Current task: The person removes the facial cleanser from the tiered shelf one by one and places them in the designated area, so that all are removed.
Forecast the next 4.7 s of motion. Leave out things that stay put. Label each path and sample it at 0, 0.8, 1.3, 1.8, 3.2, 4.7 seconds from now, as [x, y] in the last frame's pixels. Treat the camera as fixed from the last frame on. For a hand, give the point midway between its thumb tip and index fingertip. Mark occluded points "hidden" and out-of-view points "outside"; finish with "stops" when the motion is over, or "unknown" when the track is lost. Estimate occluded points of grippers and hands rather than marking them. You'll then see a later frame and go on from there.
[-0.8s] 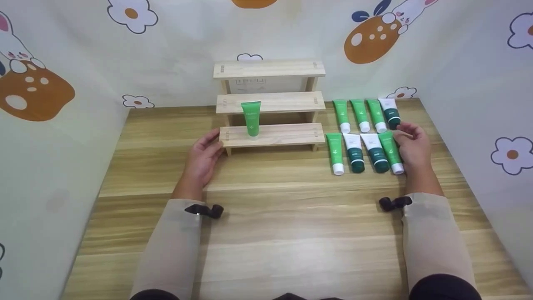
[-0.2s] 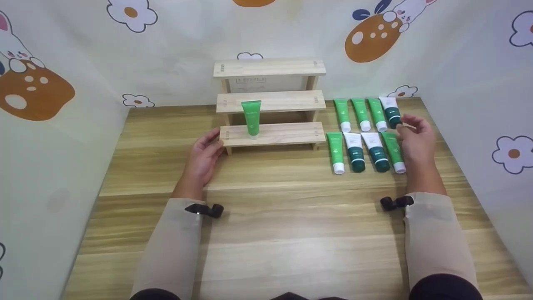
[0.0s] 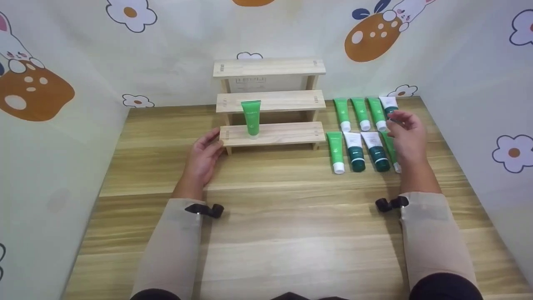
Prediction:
green facial cleanser tube: [252, 118] [252, 118] [252, 118] [252, 118] [287, 117] [394, 117]
right hand: [386, 119] [316, 123] [280, 119] [258, 110] [291, 105] [406, 99]

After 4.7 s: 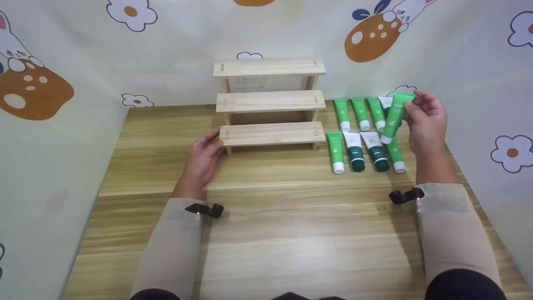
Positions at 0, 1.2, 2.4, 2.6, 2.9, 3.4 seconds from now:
green facial cleanser tube: [394, 118] [413, 141] [408, 149] stops
right hand: [406, 99] [419, 116] [409, 122] [410, 123] [411, 117] unknown

